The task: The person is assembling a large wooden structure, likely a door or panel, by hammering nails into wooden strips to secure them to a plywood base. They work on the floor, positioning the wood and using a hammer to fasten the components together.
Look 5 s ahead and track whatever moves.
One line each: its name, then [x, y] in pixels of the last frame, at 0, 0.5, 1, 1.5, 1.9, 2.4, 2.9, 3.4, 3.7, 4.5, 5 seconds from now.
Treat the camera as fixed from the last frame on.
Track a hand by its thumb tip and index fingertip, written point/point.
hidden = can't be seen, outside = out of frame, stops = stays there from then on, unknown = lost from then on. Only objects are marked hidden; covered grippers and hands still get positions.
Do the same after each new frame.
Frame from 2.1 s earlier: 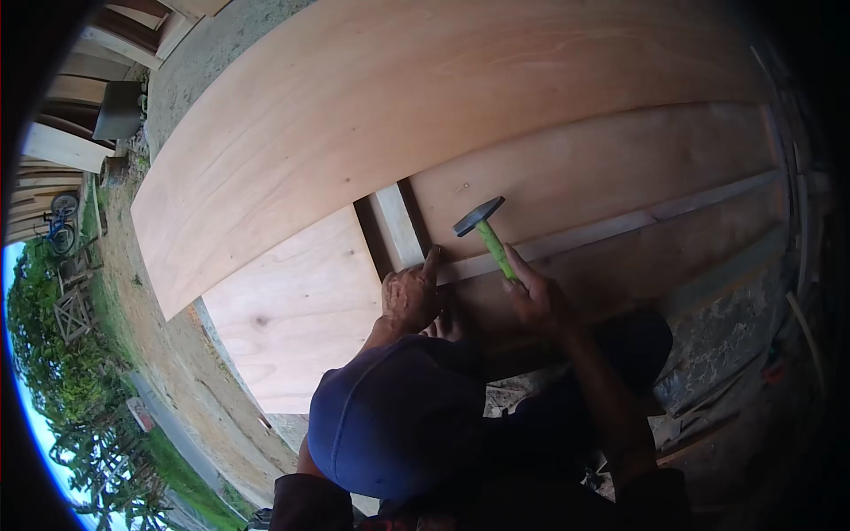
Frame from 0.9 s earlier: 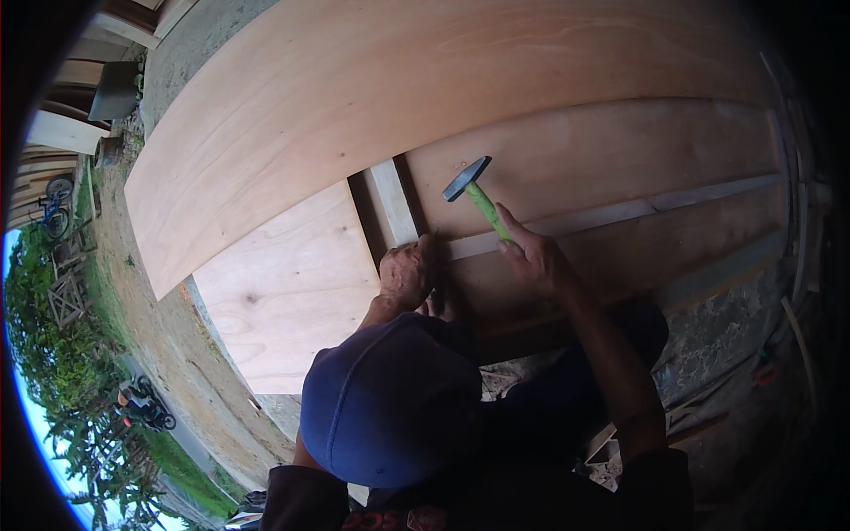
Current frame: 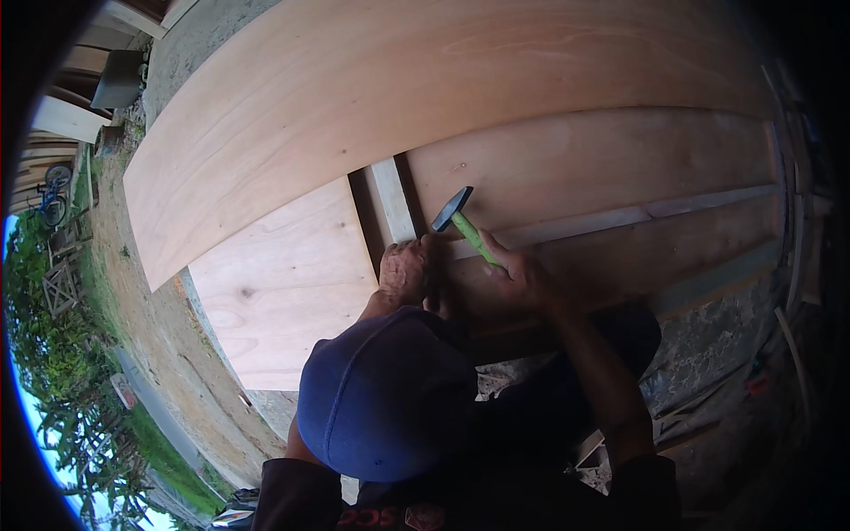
hammer with green handle: [466, 228] [495, 212] [482, 231] [504, 217] [494, 230] [528, 215] [490, 229] [486, 199] [465, 190] [467, 193] [579, 216]
left hand: [432, 253]/[426, 249] [433, 256]/[427, 248] [433, 254]/[432, 247] [431, 257]/[432, 245] [433, 259]/[434, 245] [430, 259]/[431, 246] [428, 259]/[428, 243] [419, 270]/[387, 236] [418, 262]/[387, 233] [470, 268]/[461, 269] [472, 236]/[502, 262]
right hand: [495, 259]/[497, 220] [503, 261]/[507, 224] [492, 273]/[501, 237] [498, 268]/[508, 232] [493, 272]/[505, 235] [504, 265]/[517, 236] [494, 272]/[502, 238] [489, 262]/[485, 229] [486, 243]/[480, 227] [484, 245]/[472, 218] [557, 265]/[588, 228]

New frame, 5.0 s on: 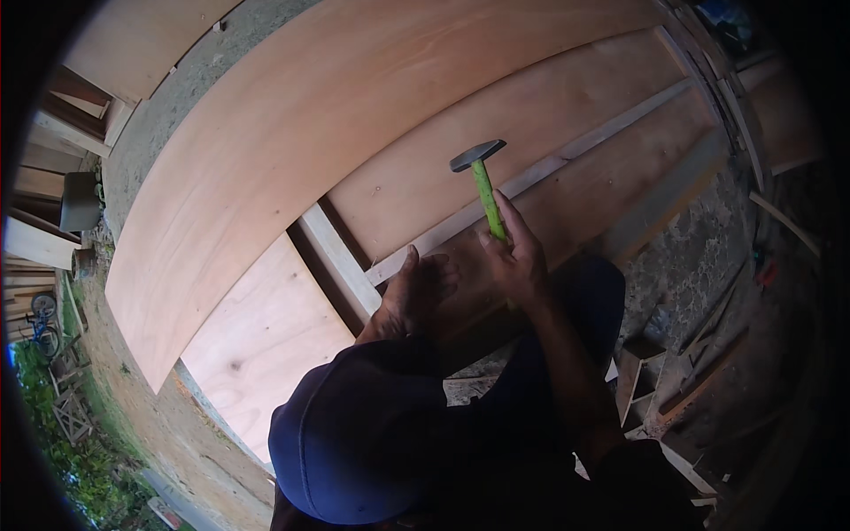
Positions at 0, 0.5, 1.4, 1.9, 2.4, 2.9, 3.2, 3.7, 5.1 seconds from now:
hammer with green handle: [485, 183] [533, 191] [641, 308] [646, 220] [411, 246] [407, 253] [407, 253] [446, 212] [437, 223]
left hand: [409, 246]/[446, 259] [497, 211]/[526, 215] [392, 275]/[359, 231] [375, 280]/[360, 251] [384, 282]/[375, 262] [388, 284]/[378, 263] [391, 286]/[378, 264] [385, 287]/[375, 267] [377, 281]/[375, 267]
right hand: [485, 235]/[498, 190] [505, 247]/[510, 243] [614, 299]/[618, 296] [628, 248]/[643, 234] [433, 286]/[433, 257] [430, 284]/[429, 254] [438, 275]/[436, 241] stops

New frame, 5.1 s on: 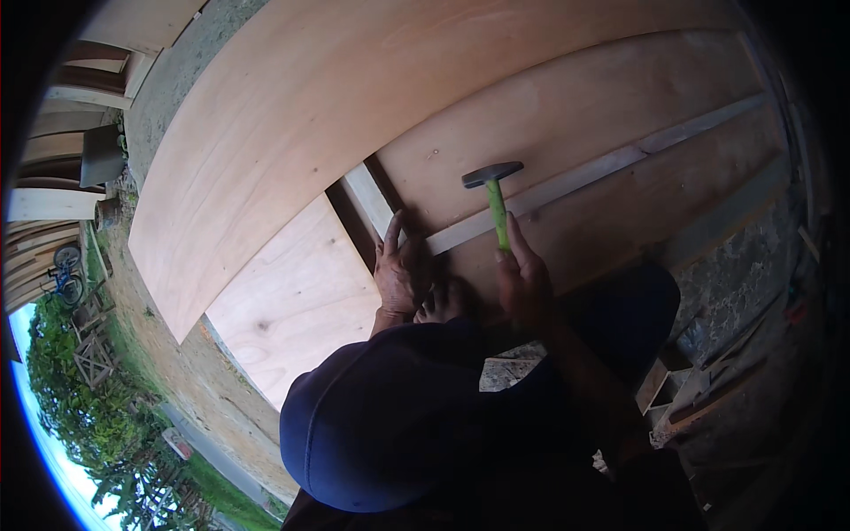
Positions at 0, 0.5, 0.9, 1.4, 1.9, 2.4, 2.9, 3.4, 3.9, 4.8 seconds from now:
hammer with green handle: [497, 200] [508, 195] [460, 231] [482, 215] [524, 183] [456, 221] [443, 237] [459, 229] [490, 205] [593, 229]
left hand: [422, 252]/[421, 236] [428, 254]/[424, 235] [440, 260]/[374, 224] [439, 260]/[375, 223] [439, 261]/[373, 224] [435, 262]/[375, 224] [439, 260]/[374, 222] [439, 262]/[376, 223] [437, 261]/[373, 224] [404, 258]/[399, 241]
right hand: [496, 258]/[500, 220] [490, 263]/[495, 229] [486, 272]/[489, 238] [497, 258]/[507, 219] [497, 257]/[508, 218] [480, 271]/[484, 231] [472, 277]/[475, 236] [476, 277]/[480, 235] [476, 269]/[480, 228] [573, 257]/[564, 252]

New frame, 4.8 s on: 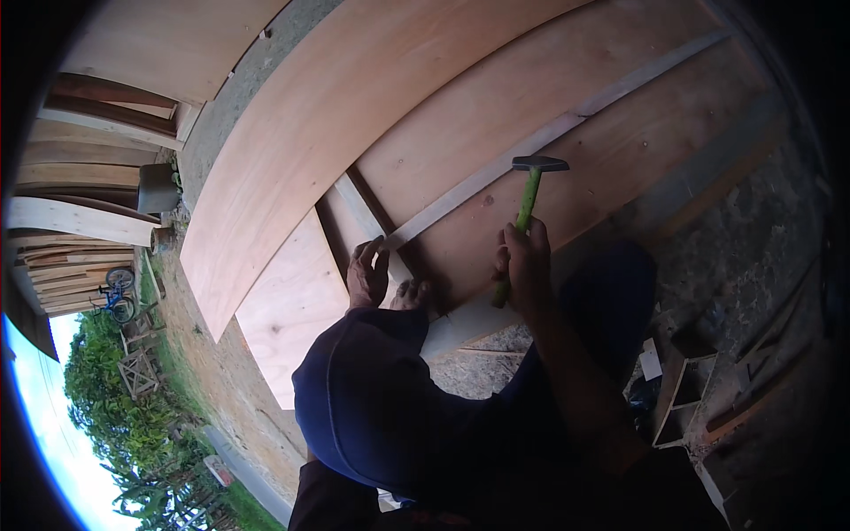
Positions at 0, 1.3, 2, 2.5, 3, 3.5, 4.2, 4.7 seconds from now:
hammer with green handle: [531, 192] [434, 288] [424, 275] [646, 327] [656, 269] [579, 225] [477, 247] [444, 272]
left hand: [390, 255]/[386, 241] [476, 214]/[496, 172] [482, 209]/[491, 162] [462, 199]/[468, 152] [397, 197]/[413, 177] [466, 225]/[483, 213] [412, 225]/[418, 219] [419, 232]/[422, 229]
right hand: [514, 221]/[510, 221] [413, 291]/[426, 291] [412, 283]/[400, 292] [621, 323]/[620, 328] [646, 275]/[648, 289] [547, 249]/[548, 261] [445, 269]/[450, 261] [412, 294]/[426, 288]

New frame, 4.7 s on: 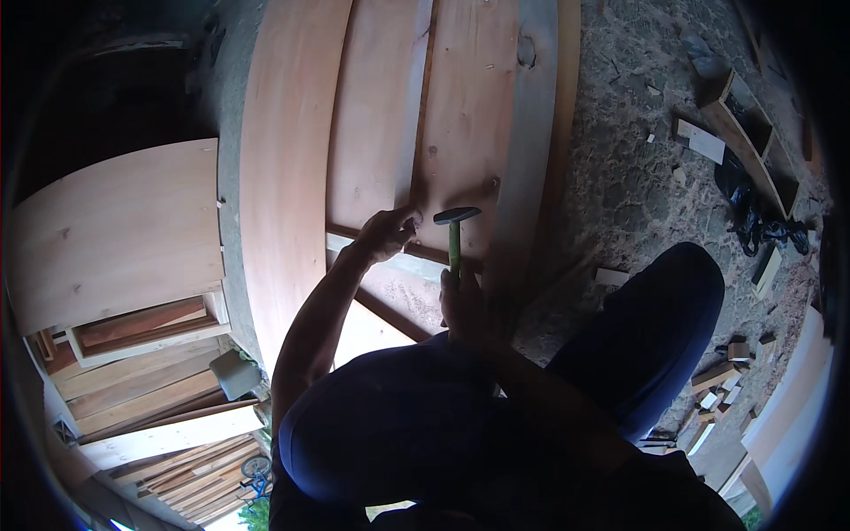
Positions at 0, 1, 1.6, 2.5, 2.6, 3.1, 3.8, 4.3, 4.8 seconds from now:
hammer with green handle: [454, 239] [449, 245] [441, 248] [446, 243] [450, 236] [455, 218] [436, 238] [465, 219] [436, 241]
small metal nail: hidden [414, 230] [408, 234] [406, 239] [406, 239] hidden hidden [402, 243] [402, 243]
left hand: [414, 229]/[416, 226] [414, 236]/[416, 228] [415, 236]/[416, 225] [418, 238]/[391, 211] [417, 238]/[390, 213] [418, 239]/[394, 216] [416, 238]/[395, 217] [412, 214]/[390, 195] [424, 176]/[398, 149]
right hand: [443, 279]/[453, 266] [434, 285]/[455, 253] [442, 280]/[458, 253] [451, 284]/[456, 256] [454, 277]/[462, 249] [460, 255]/[473, 225] [453, 264]/[463, 235] [463, 262]/[475, 235] [445, 277]/[457, 247]

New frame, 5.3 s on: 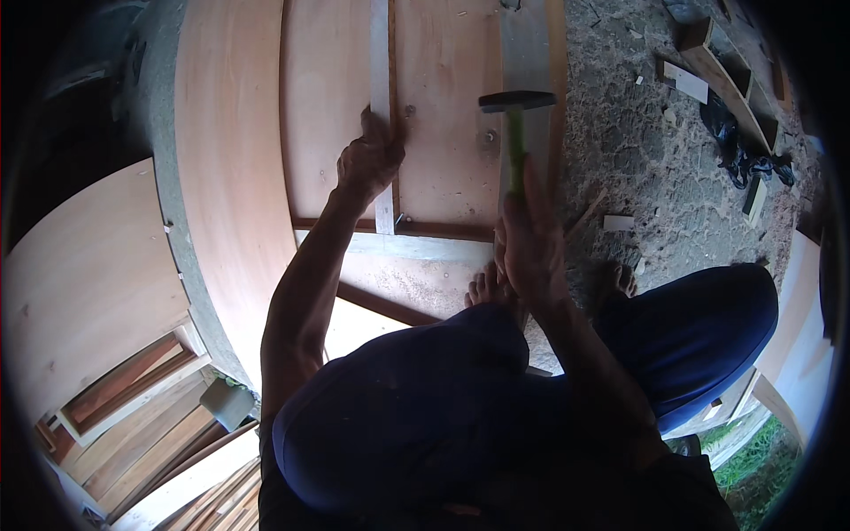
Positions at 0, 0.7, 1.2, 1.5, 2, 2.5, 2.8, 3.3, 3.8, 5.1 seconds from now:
hammer with green handle: [514, 138] [578, 111] [438, 217] [438, 217] [531, 119] [438, 227] [428, 225] [534, 145] [436, 208] [723, 171]
left hand: [399, 142]/[369, 115] [393, 145]/[369, 118] [405, 138]/[384, 120] [403, 142]/[380, 114] [395, 145]/[363, 118] [409, 140]/[373, 115] [406, 139]/[369, 112] [401, 147]/[366, 116] [402, 138]/[374, 125] [542, 44]/[540, 41]
right hand: [490, 212]/[503, 176] [491, 216]/[501, 176] [476, 238]/[483, 203] [481, 222]/[497, 183] [495, 204]/[492, 174] [479, 236]/[502, 187] [460, 250]/[466, 212] [480, 227]/[494, 194] [462, 241]/[473, 198] [728, 200]/[726, 176]

